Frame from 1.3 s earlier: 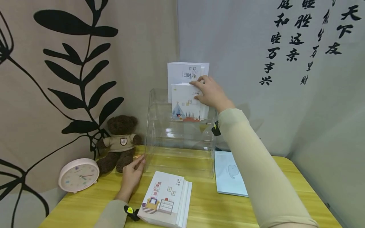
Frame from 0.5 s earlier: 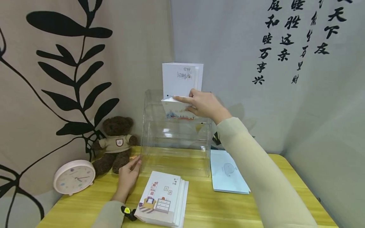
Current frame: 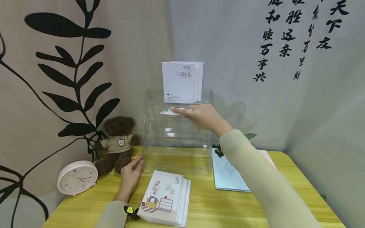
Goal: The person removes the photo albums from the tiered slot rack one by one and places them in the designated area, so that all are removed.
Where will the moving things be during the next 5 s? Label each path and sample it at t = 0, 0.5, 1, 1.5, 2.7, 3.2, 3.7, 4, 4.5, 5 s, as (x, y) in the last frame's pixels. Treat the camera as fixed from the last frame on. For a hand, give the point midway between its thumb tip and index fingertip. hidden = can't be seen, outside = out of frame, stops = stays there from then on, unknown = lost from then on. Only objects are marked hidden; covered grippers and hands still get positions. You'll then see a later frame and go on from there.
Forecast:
stack of photo albums with blue tent cover: (178, 113) (180, 118) (183, 120) (187, 137) (197, 181) (202, 195) (204, 196) (202, 198) (200, 199) (200, 201)
right hand: (176, 113) (180, 120) (188, 123) (199, 139) (202, 165) (203, 173) (205, 173) (203, 177) (200, 180) (201, 181)

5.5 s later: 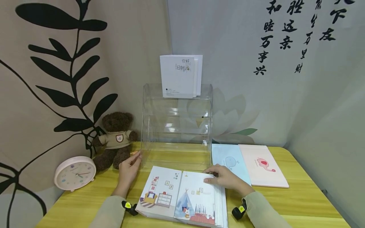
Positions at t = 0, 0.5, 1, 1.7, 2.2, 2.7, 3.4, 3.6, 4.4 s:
stack of white photo albums with Chinese title: (181, 77) (181, 77) (181, 77) (181, 77) (181, 77) (180, 79) (176, 93) (174, 94) (178, 91)
right hand: (200, 177) (201, 172) (209, 159) (197, 81) (185, 65) (185, 70) (170, 96) (171, 94) (179, 93)

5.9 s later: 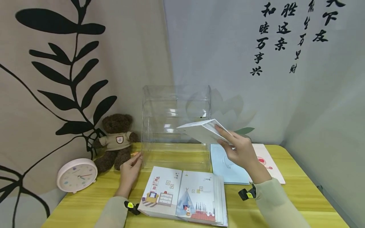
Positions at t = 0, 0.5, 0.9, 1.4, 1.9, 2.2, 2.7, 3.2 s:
stack of white photo albums with Chinese title: (205, 132) (236, 157) (247, 192) (247, 201) (244, 200) (243, 200) stops
right hand: (214, 136) (247, 153) (251, 174) (245, 181) (241, 180) stops

